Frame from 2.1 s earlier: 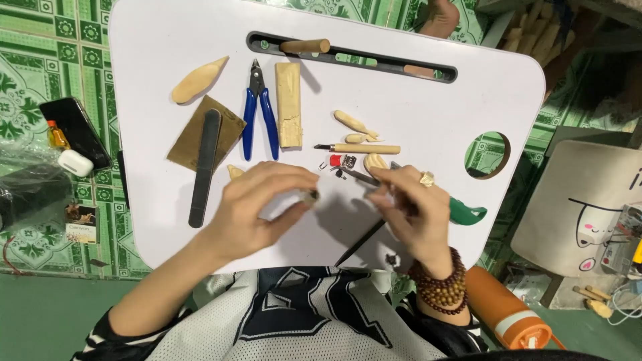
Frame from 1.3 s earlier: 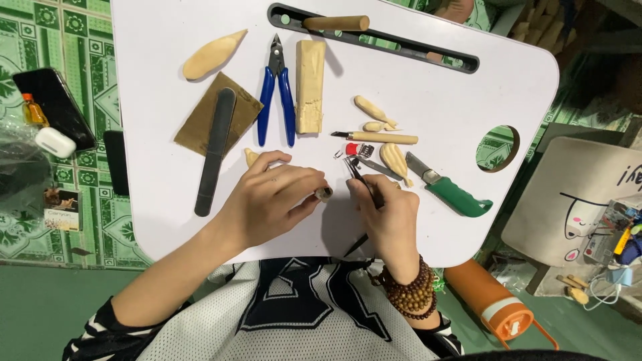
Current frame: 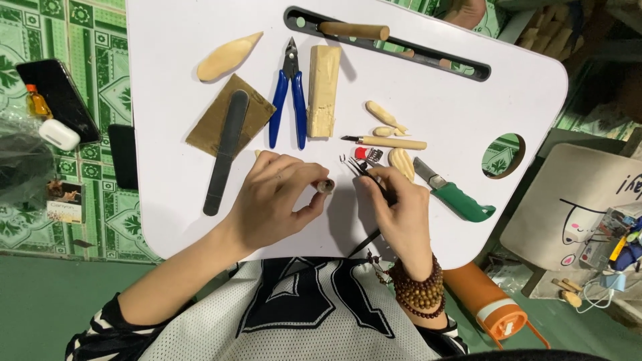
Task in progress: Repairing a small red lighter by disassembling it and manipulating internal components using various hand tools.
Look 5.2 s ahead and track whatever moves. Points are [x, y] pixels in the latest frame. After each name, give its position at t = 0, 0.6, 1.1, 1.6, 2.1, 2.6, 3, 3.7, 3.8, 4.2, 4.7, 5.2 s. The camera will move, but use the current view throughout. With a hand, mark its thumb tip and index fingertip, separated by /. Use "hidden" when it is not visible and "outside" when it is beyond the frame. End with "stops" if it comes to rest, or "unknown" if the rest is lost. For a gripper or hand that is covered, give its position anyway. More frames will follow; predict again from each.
small red lighter body: [324, 186] [323, 190] [304, 196] [329, 215] [348, 222] [358, 221] [365, 226] [373, 233] [373, 236] [372, 243] stops
black tweezers: [373, 182] [370, 178] [383, 204] [380, 214] [401, 231] [407, 234] [413, 237] [420, 244] [420, 244] [418, 250] stops
tiny bent metal clip: [342, 158] [342, 158] [347, 175] [353, 195] hidden hidden hidden hidden hidden hidden hidden hidden
left hand: [322, 189]/[332, 177] [319, 189]/[329, 181] [315, 194]/[315, 190] [353, 201]/[359, 203] [365, 209]/[367, 216] [372, 213]/[371, 218] [380, 217]/[385, 225] [378, 219]/[386, 229] [378, 220]/[390, 229] [382, 236]/[386, 231] stops
right hand: [361, 181]/[365, 178] [361, 174]/[368, 175] [365, 191]/[367, 197] [377, 216]/[377, 216] [389, 225]/[390, 229] [396, 226]/[399, 231] [402, 232]/[405, 234] [407, 236]/[406, 241] [407, 236]/[409, 238] [399, 247]/[411, 244] [399, 250]/[410, 249] [405, 247]/[417, 251]

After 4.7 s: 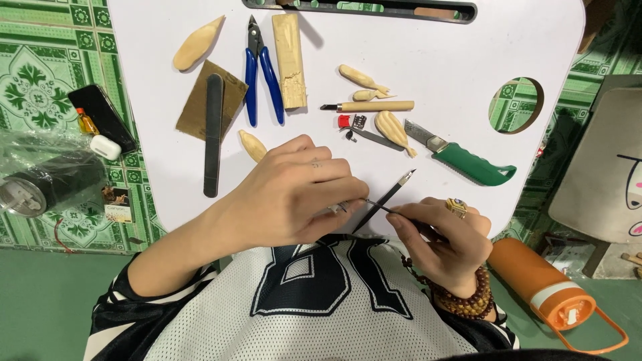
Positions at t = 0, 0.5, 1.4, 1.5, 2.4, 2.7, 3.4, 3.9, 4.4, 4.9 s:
small red lighter body: [337, 208] [332, 205] [333, 151] [329, 149] [301, 157] stops
black tweezers: [410, 221] [408, 219] [398, 194] [398, 195] [397, 214] [396, 212] [403, 216] [389, 214] [401, 222] [401, 224]
left hand: [358, 203]/[360, 195] [357, 202]/[357, 196] [339, 149]/[334, 124] [342, 148]/[334, 113] [362, 203]/[370, 202] [364, 202]/[371, 206] [362, 201]/[364, 194] [363, 205]/[368, 200] [368, 208]/[374, 212] [370, 210]/[377, 213]
right hand: [387, 217]/[398, 216] [396, 215]/[406, 217] [398, 190]/[399, 188] [398, 190]/[400, 185] [390, 207]/[390, 201] [392, 206]/[395, 194] [396, 209]/[402, 202] [398, 212]/[393, 211] [392, 210]/[392, 207] [391, 207]/[395, 203]

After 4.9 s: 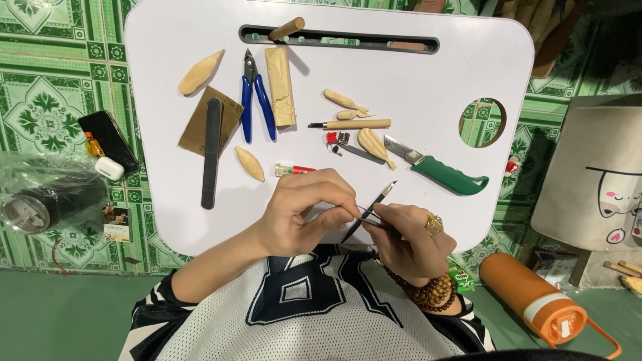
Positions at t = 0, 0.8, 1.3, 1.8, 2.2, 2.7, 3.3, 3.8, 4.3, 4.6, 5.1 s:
black tweezers: [382, 224] [381, 220] [378, 219] [366, 218] [360, 223] [338, 226] [345, 224] [367, 218] [356, 200] [362, 194] [355, 168]
left hand: [352, 210]/[359, 213] [350, 208]/[350, 200] [331, 201]/[332, 195] [337, 208]/[338, 204] [344, 217]/[344, 215] [321, 222]/[324, 220] [324, 219]/[326, 220] [311, 202]/[313, 194] [299, 181]/[300, 164] [284, 177]/[289, 158] [295, 181]/[288, 156]
right hand: [373, 209]/[376, 204] [382, 209]/[380, 210] [381, 215]/[379, 216] [372, 214]/[370, 214] [362, 215]/[361, 213] [339, 225]/[342, 221] [347, 224]/[349, 216] [357, 214]/[356, 204] [344, 196]/[343, 190] [356, 193]/[353, 185] [348, 165]/[349, 160]

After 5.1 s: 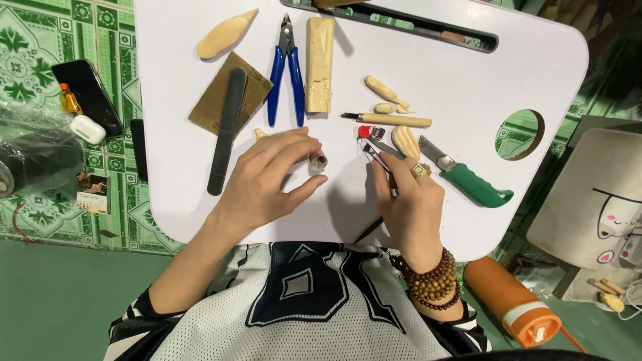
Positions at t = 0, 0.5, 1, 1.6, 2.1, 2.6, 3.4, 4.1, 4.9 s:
black tweezers: [384, 166] [389, 184] [382, 213] [396, 211] [394, 212] [382, 206] [341, 185] [349, 184] [355, 182]
tiny bent metal clip: [361, 143] [360, 159] [360, 200] [366, 187] [361, 187] [346, 176] [322, 170] hidden hidden
left hand: [319, 173]/[320, 146] [293, 208]/[290, 201] [350, 207]/[363, 191] [357, 196]/[362, 177] [353, 191]/[361, 177] [307, 185]/[300, 170] [321, 168]/[321, 148] stops
right hand: [376, 162]/[379, 157] [382, 179]/[381, 175] [388, 218]/[390, 212] [384, 213]/[391, 203] [382, 208]/[381, 201] [373, 198]/[371, 195] [348, 184]/[344, 186] [357, 191]/[356, 191] [360, 187]/[353, 183]

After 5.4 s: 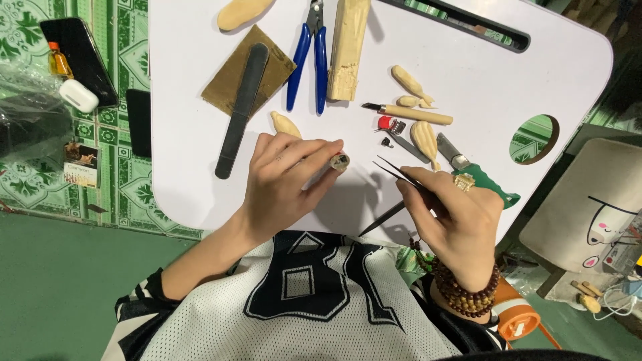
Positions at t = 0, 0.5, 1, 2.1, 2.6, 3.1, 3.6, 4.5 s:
small red lighter body: [339, 161] [358, 180] [364, 184] [422, 273] [425, 329] [428, 327] [377, 193] [382, 197]
black tweezers: [407, 179] [419, 208] [411, 209] [422, 203] [403, 194] [393, 195] [380, 190] [429, 208]
left hand: [341, 169]/[341, 145] [354, 189]/[364, 161] [358, 190]/[371, 160] [403, 228]/[452, 232] [415, 271]/[473, 275] [400, 280]/[460, 276] [367, 193]/[381, 169] [387, 203]/[393, 177]
right hand: [403, 185]/[407, 172] [408, 215]/[414, 198] [412, 216]/[415, 204] [399, 190]/[407, 172] [386, 186]/[391, 174] [374, 188]/[380, 186] [368, 187]/[370, 178] [405, 210]/[410, 198]

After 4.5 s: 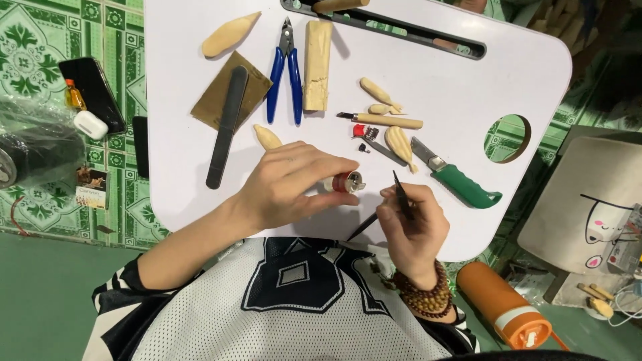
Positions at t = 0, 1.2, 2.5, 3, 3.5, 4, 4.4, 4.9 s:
small red lighter body: [343, 183] [350, 199] [343, 187] stops
black tweezers: [403, 199] [383, 222] [373, 184] [371, 182] [371, 185] [380, 199] [374, 206] [370, 203]
left hand: [357, 193]/[357, 167] [350, 189]/[352, 186] [337, 173]/[342, 178] [334, 169]/[338, 175] [341, 177]/[342, 173] [345, 183]/[342, 177] stops
right hand: [381, 203]/[385, 191] [354, 204]/[363, 206] [355, 198]/[349, 199] [349, 196]/[348, 194] [352, 202]/[348, 201] [347, 198]/[355, 187] [352, 197]/[354, 186] [353, 195]/[355, 184]

